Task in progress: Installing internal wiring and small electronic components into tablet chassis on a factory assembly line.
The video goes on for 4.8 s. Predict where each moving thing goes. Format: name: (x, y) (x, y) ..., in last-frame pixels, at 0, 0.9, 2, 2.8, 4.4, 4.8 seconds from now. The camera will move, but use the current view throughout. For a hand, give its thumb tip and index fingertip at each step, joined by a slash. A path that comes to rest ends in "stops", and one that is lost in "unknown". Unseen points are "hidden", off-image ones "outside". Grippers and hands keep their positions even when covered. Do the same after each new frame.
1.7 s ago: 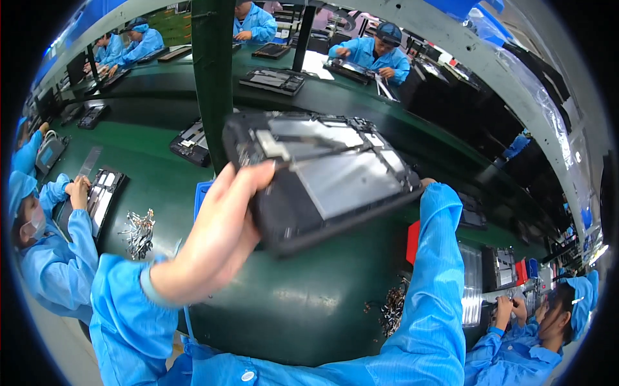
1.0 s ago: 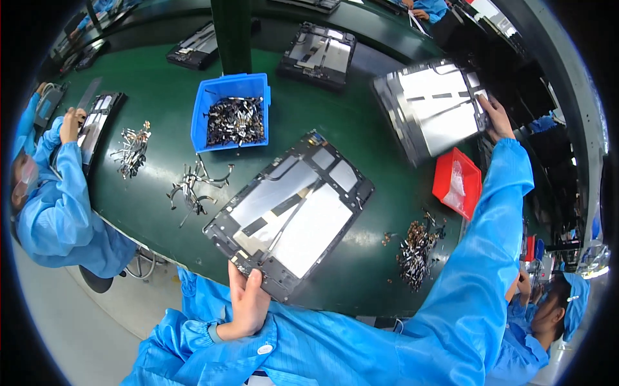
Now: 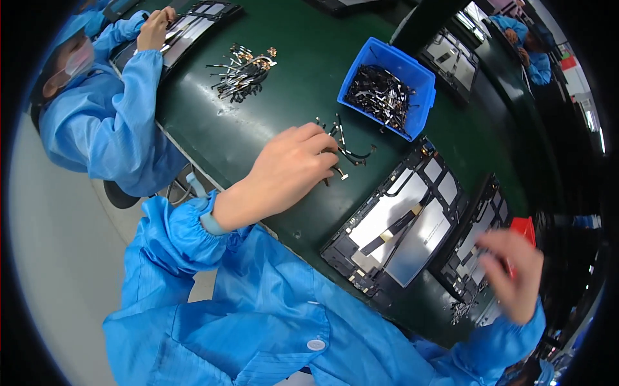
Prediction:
curved black flex cable: (336, 166) (378, 192) (402, 270) (413, 267) (378, 225) (401, 205)
left hand: (330, 169)/(332, 161) (377, 170)/(359, 168) (384, 283)/(398, 274) (390, 283)/(411, 266) (360, 282)/(364, 268) (349, 219)/(361, 204)
right hand: (482, 259)/(481, 237) (348, 222)/(351, 195) (389, 278)/(401, 240) (407, 269)/(426, 261) (390, 239)/(393, 219) (391, 216)/(398, 193)

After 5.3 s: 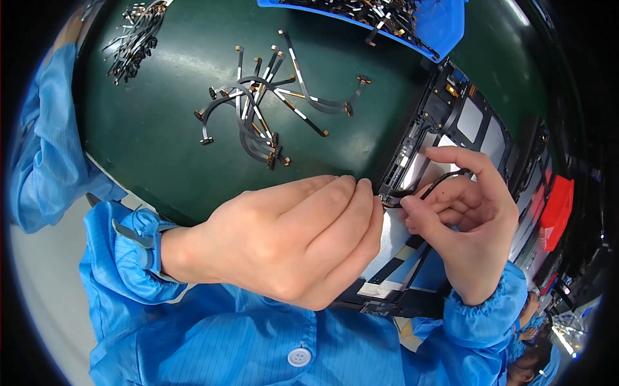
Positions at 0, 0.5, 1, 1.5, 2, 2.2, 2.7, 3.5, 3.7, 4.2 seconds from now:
open tablet chassis: (433, 193) (433, 193) (433, 193) (433, 193) (435, 205) (475, 201) (569, 60) hidden hidden hidden
open tablet chassis: hidden hidden hidden hidden hidden hidden hidden (529, 78) (522, 61) (555, 63)
curved black flex cable: (424, 192) (419, 184) (421, 179) (416, 179) (419, 174) (428, 174) hidden hidden hidden hidden
left hand: (353, 220)/(364, 201) (374, 245)/(378, 227) (382, 232)/(394, 219) (372, 236)/(387, 222) (362, 266)/(375, 204) (359, 272)/(355, 192) (343, 137)/(374, 104) (380, 140)/(417, 111) (393, 178)/(462, 145) unknown
right hand: (409, 200)/(427, 155) (435, 177)/(434, 161) (436, 167)/(442, 145) (440, 199)/(424, 170) (460, 227)/(496, 192) (478, 244)/(524, 202) unknown

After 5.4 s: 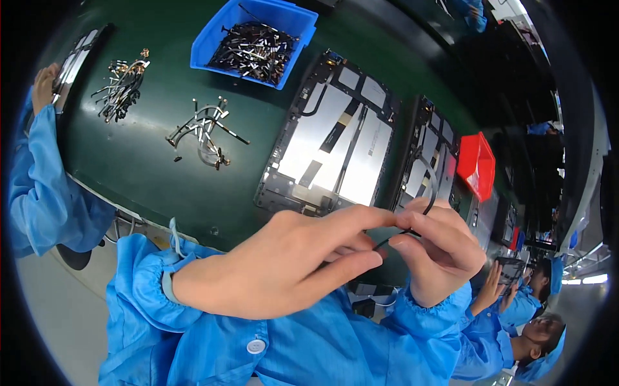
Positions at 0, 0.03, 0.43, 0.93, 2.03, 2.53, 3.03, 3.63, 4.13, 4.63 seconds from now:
curved black flex cable: (428, 198) (431, 201) (419, 203) (399, 215) (317, 175) (323, 185) (320, 122) (318, 124) (314, 120) (314, 118)
left hand: (364, 249)/(378, 220) (367, 261)/(381, 232) (370, 248)/(400, 232) (376, 246)/(388, 238) (308, 226)/(313, 219) (312, 214)/(310, 209) (263, 156)/(274, 136) (264, 161)/(282, 141) (286, 165)/(299, 151) (291, 158)/(301, 149)
right hand: (380, 245)/(400, 210) (381, 246)/(402, 213) (399, 248)/(406, 222) (393, 236)/(408, 223) (344, 187)/(331, 167) (337, 181)/(318, 155) (322, 121)/(324, 102) (325, 119)/(324, 105) (320, 119)/(323, 108) (325, 106)/(327, 99)

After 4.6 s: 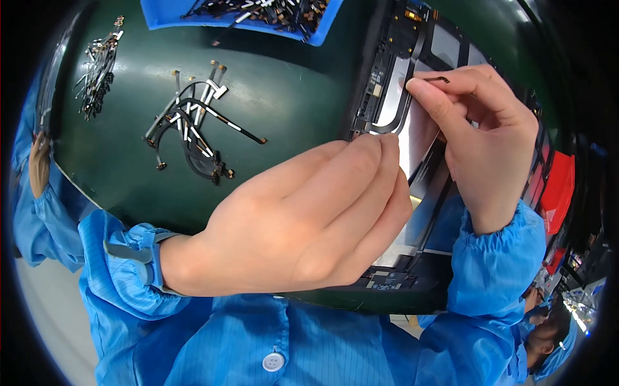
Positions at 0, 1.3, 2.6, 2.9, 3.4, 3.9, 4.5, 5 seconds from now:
open tablet chassis: (426, 140) (492, 4) hidden hidden hidden hidden hidden hidden
curved black flex cable: (403, 111) outside hidden hidden hidden hidden hidden hidden
curved black flex cable: hidden (255, 94) (513, 291) (503, 290) (483, 244) (532, 217) (528, 179) (520, 177)
left hand: (356, 176)/(376, 168) (235, 114)/(238, 103) (463, 321)/(486, 309) (462, 314)/(490, 295) (459, 262)/(477, 248) (489, 251)/(500, 241) (487, 175)/(504, 172) (481, 178)/(501, 171)
right hand: (421, 90)/(425, 79) (461, 50)/outside (472, 306)/(503, 305) (487, 294)/(514, 297) (575, 227)/(577, 221) (528, 235)/(541, 224) (522, 175)/(521, 152) (517, 172)/(523, 148)

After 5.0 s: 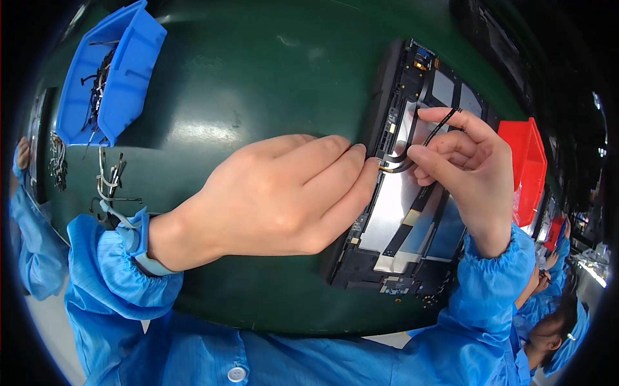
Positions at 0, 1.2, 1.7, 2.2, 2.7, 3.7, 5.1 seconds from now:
open tablet chassis: (416, 179) (416, 179) (416, 179) (416, 179) (400, 162) outside outside
open tablet chassis: (488, 41) (488, 41) (488, 41) (488, 41) (488, 41) outside (294, 155)
curved black flex cable: (414, 156) (412, 144) (412, 145) (417, 133) (351, 120) hidden hidden
left hand: (334, 180)/(364, 160) (371, 199)/(389, 189) (371, 197)/(391, 192) (370, 207)/(395, 194) (326, 213)/(312, 115) outside (88, 198)/(83, 187)
right hand: (412, 151)/(418, 115) (424, 127)/(421, 116) (424, 127)/(423, 116) (429, 111)/(454, 76) (454, 209)/(503, 143) (456, 37)/(475, 40) (436, 273)/(456, 239)

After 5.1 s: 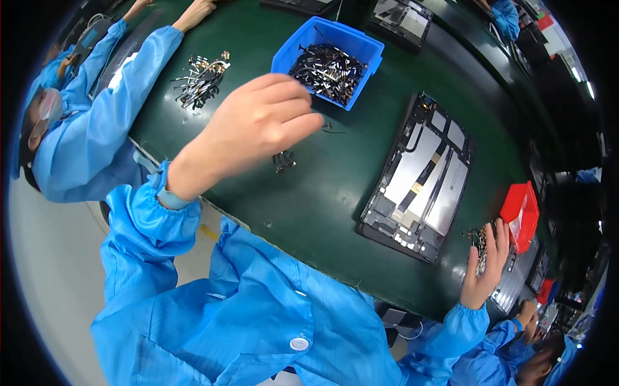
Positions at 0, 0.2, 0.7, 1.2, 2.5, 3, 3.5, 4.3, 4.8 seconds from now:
curved black flex cable: (329, 128) (364, 168) (417, 214) (414, 228) (376, 186) (415, 217) (415, 150) (414, 150) (412, 144)
left hand: (296, 126)/(309, 116) (341, 161)/(351, 150) (371, 267)/(382, 247) (377, 256)/(395, 240) (365, 226)/(374, 220) (394, 231)/(399, 226) (365, 150)/(383, 139) (363, 166)/(380, 158) (380, 172)/(396, 166)
right hand: (475, 255)/(488, 226) (391, 244)/(380, 218) (380, 252)/(396, 230) (402, 253)/(415, 239) (522, 218)/(526, 213) (417, 223)/(419, 196) (415, 153)/(417, 138) (426, 144)/(424, 133) (424, 137)/(423, 129)

